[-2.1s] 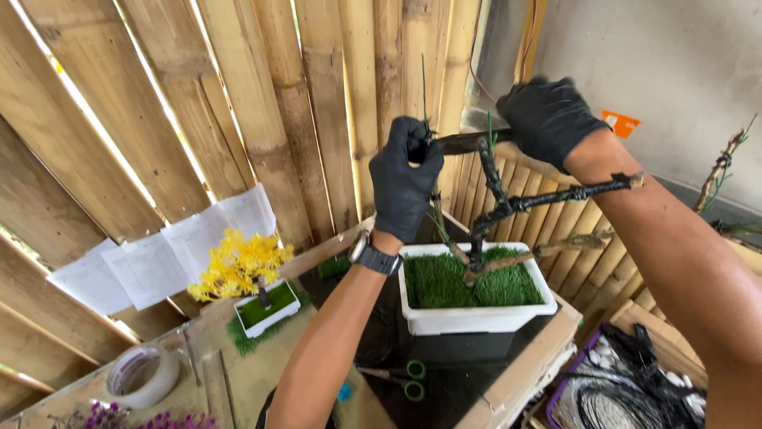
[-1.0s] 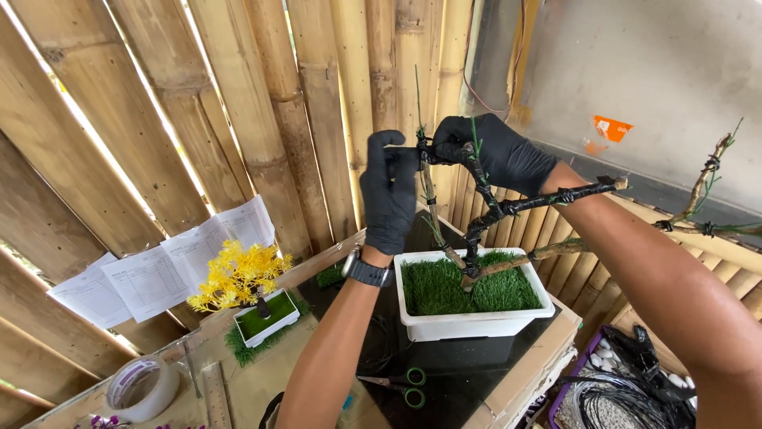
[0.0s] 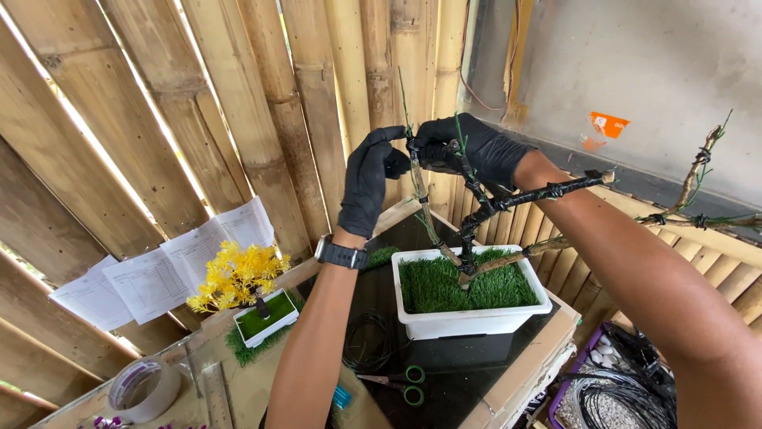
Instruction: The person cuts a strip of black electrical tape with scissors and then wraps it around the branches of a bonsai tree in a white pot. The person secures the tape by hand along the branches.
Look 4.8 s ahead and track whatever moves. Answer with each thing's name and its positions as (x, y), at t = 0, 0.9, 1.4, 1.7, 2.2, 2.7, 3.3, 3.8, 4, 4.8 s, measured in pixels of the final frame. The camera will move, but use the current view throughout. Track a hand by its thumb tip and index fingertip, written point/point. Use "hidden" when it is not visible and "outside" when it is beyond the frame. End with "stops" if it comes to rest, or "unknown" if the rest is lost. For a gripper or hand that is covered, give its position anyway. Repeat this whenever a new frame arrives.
black tape strip: (419, 157) (393, 167) (401, 166) (411, 151) (428, 164) (422, 174) (425, 167) (427, 168) (428, 170) (398, 186)
left hand: (388, 144)/(402, 133) (406, 162)/(399, 163) (398, 168)/(399, 176) (415, 154)/(405, 155) (463, 180)/(446, 178) (487, 230)/(470, 212) (416, 172)/(408, 161) (398, 153)/(408, 146) (399, 162)/(404, 138) (402, 180)/(398, 179)
right hand: (417, 158)/(408, 147) (445, 144)/(443, 115) (468, 139)/(460, 131) (426, 161)/(412, 134) (442, 155)/(430, 153) (420, 182)/(422, 169) (433, 170)/(431, 167) (426, 174)/(422, 170) (424, 153)/(421, 164) (419, 176)/(413, 146)

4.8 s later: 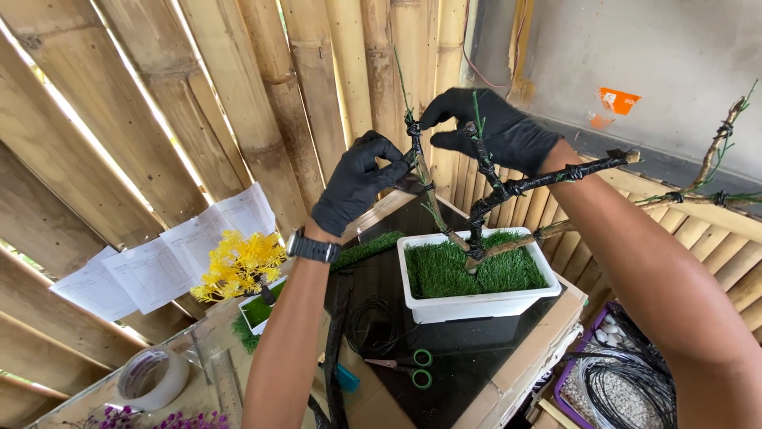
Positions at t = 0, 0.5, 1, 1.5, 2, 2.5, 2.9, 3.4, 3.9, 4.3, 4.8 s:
black tape strip: (406, 167) (420, 163) (431, 156) (434, 164) (436, 162) (436, 163) (435, 167) (432, 155) stops
left hand: (409, 160)/(405, 159) (420, 175)/(416, 176) (458, 178)/(446, 161) (487, 201)/(468, 177) (412, 146)/(403, 123) (412, 150)/(428, 139) (393, 150)/(417, 146) (403, 156)/(417, 136) (418, 159)/(415, 124) (417, 162)/(407, 124) (436, 169)/(417, 131)
right hand: (426, 156)/(420, 125) (420, 150)/(412, 137) (438, 136)/(438, 112) (437, 158)/(433, 152) (443, 158)/(434, 156) (451, 170)/(434, 160) (447, 168)/(433, 163) (437, 152)/(431, 155) (438, 156)/(432, 157) (434, 154)/(431, 150) (425, 153)/(426, 142)

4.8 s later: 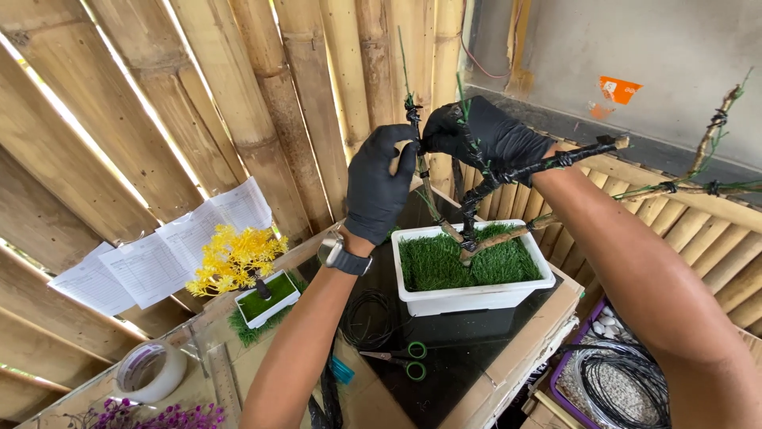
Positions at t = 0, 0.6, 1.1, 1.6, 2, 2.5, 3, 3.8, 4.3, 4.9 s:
black tape strip: (429, 147) (433, 159) (432, 163) (415, 154) (407, 160) (399, 177) (420, 180) (425, 169) (424, 158) (420, 152)
left hand: (431, 162)/(410, 124) (423, 147)/(416, 134) (411, 153)/(423, 149) (405, 152)/(414, 156) (400, 159)/(405, 153) (390, 190)/(383, 192) (430, 207)/(419, 206) (397, 172)/(393, 164) (418, 173)/(425, 160) (424, 179)/(431, 168)
right hand: (419, 146)/(420, 135) (422, 161)/(420, 143) (415, 156)/(413, 128) (410, 166)/(409, 130) (402, 170)/(403, 127) (434, 125)/(434, 112) (421, 159)/(422, 148) (437, 180)/(429, 172) (441, 180)/(431, 162) (430, 169)/(421, 154)

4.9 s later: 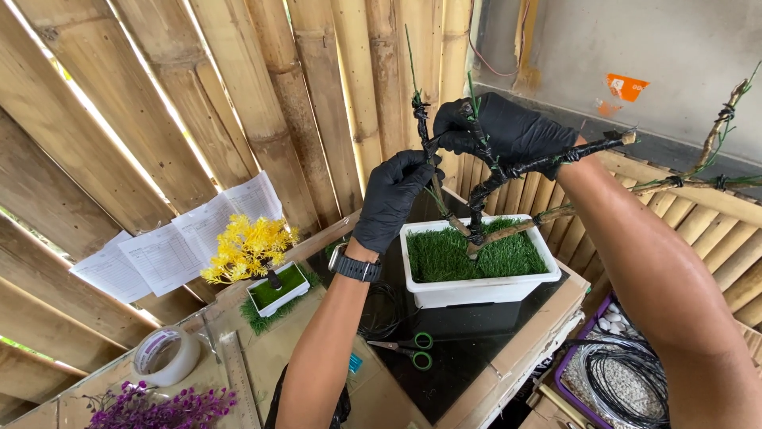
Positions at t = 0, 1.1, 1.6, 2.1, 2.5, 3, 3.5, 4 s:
left hand: (435, 172)/(442, 161) (428, 162)/(423, 148) (437, 161)/(432, 144) (435, 161)/(426, 149) stops
right hand: (442, 162)/(433, 147) (455, 175)/(445, 162) (453, 165)/(447, 150) (438, 164)/(428, 135) (449, 171)/(439, 148) (451, 167)/(437, 139) (449, 171)/(435, 155) (459, 178)/(438, 156)

